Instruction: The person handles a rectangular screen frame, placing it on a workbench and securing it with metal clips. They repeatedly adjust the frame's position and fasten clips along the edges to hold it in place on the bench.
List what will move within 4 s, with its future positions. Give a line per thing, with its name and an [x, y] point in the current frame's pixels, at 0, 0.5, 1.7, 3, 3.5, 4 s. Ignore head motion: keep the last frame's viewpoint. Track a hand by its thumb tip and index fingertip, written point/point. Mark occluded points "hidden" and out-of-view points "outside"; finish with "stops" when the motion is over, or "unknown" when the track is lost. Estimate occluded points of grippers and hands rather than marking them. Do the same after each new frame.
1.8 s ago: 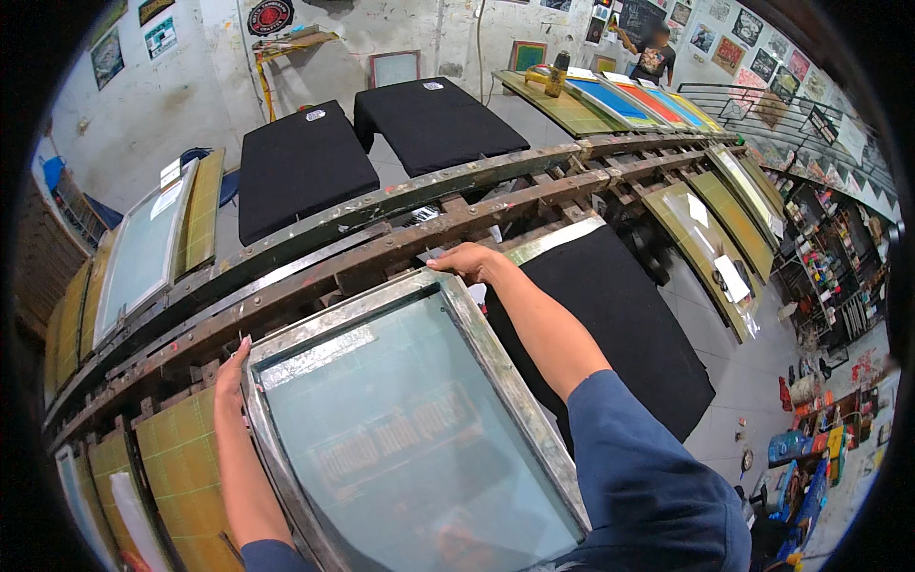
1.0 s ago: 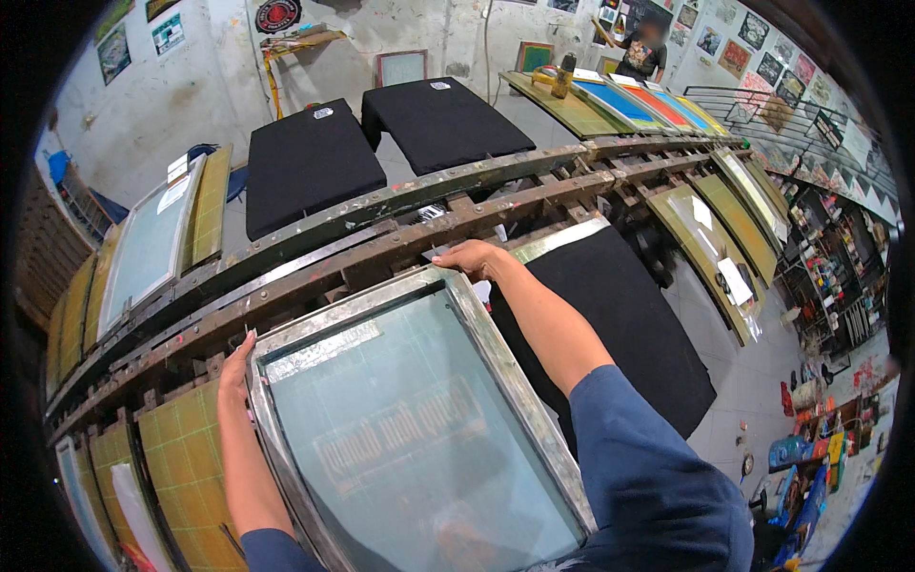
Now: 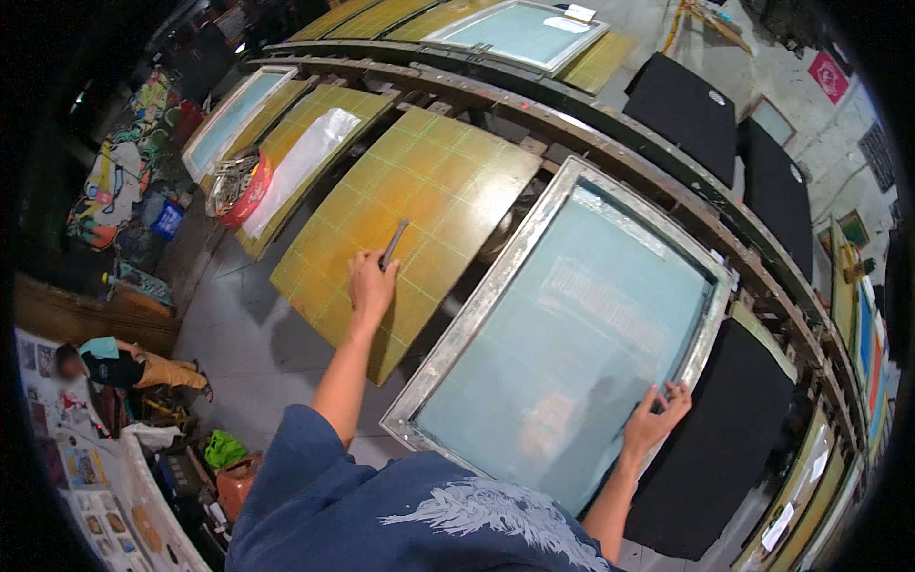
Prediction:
metal screen frame with blue mesh and lettering: [579, 329] [598, 334] [583, 334] stops
small metal wrench: [392, 246] [489, 261] [739, 283] [737, 287] [732, 270] [751, 270]
left hand: [393, 261]/[383, 255] [511, 268]/[507, 256] [726, 288]/[714, 268] stops
right hand: [656, 389]/[671, 383] [601, 360]/[604, 350] [748, 283]/[755, 281] [744, 296]/[739, 283] [737, 278]/[735, 274] [763, 277]/[761, 270]

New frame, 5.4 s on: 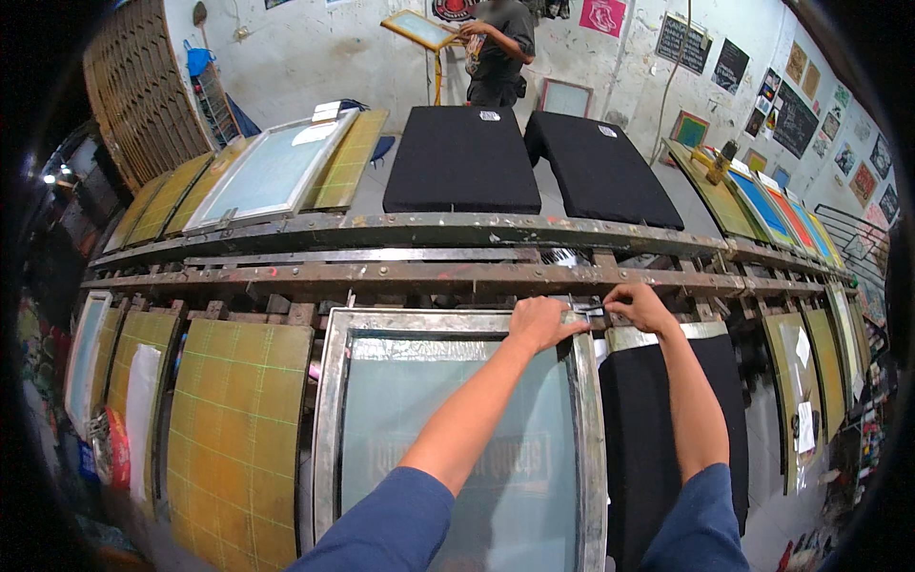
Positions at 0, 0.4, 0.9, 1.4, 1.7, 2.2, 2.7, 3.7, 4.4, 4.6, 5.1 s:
metal screen frame with blue mesh and lettering: [460, 465] [464, 456] [460, 464] [463, 459] [459, 456] [459, 466] [461, 466] [456, 471] [441, 468] [452, 472] [459, 468]
small metal wrench: [600, 309] [597, 306] [600, 282] [599, 306] [597, 304] [585, 302] [592, 289] [382, 301] [371, 296] [358, 292] [308, 308]
left hand: [589, 329]/[568, 311] [591, 329]/[569, 313] [588, 329]/[564, 315] [590, 327]/[569, 314] [592, 329]/[564, 314] [592, 333]/[559, 320] [595, 332]/[567, 314] [374, 310]/[363, 304] [372, 315]/[357, 309] [375, 314]/[360, 305] [367, 311]/[362, 298]
right hand: [608, 308]/[611, 305] [603, 306]/[602, 301] [606, 278]/[608, 275] [606, 307]/[608, 303] [602, 304]/[602, 301] [596, 292]/[596, 288] [597, 272]/[599, 270] [385, 301]/[388, 293] [379, 292]/[384, 287] [353, 286]/[362, 281] [291, 302]/[300, 300]

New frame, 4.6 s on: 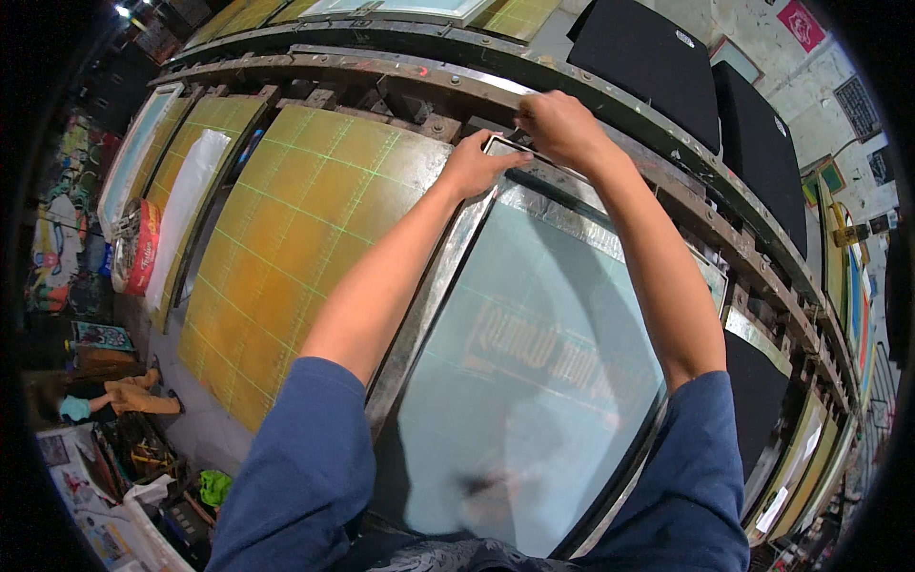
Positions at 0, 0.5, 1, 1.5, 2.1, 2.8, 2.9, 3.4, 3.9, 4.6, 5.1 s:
metal screen frame with blue mesh and lettering: [532, 365] [538, 362] [539, 358] [533, 355] [536, 356] [540, 354] [542, 348] [539, 351] [543, 348] [536, 354] [536, 353]
small metal wrench: [520, 130] [439, 126] [565, 113] [548, 153] [468, 114] [484, 103] [471, 108] [483, 126] [510, 131] [545, 138] [535, 133]
right hand: [519, 121]/[529, 120] [422, 113]/[431, 115] [597, 67]/[583, 71] [550, 129]/[572, 151] [447, 76]/[461, 95] [462, 63]/[469, 79] [444, 80]/[456, 82] [483, 109]/[473, 93] [444, 102]/[435, 91] [572, 132]/[576, 123] [547, 131]/[548, 117]

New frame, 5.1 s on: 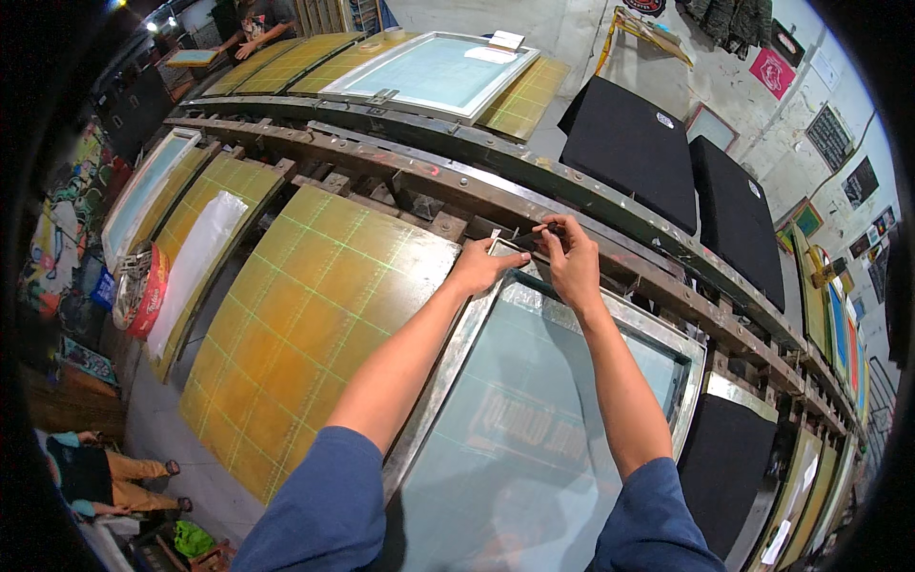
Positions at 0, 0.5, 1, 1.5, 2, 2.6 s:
small metal wrench: [535, 235] [611, 275] [669, 310] [710, 338] [703, 328] [706, 344]
left hand: [527, 260]/[515, 253] [492, 259]/[491, 253] [508, 252]/[492, 239] [512, 251]/[497, 246] stops
right hand: [546, 232]/[546, 220] [467, 206]/[470, 194] [558, 174]/[563, 162] [740, 327]/[733, 330] [718, 313]/[712, 317] [735, 340]/[730, 341]

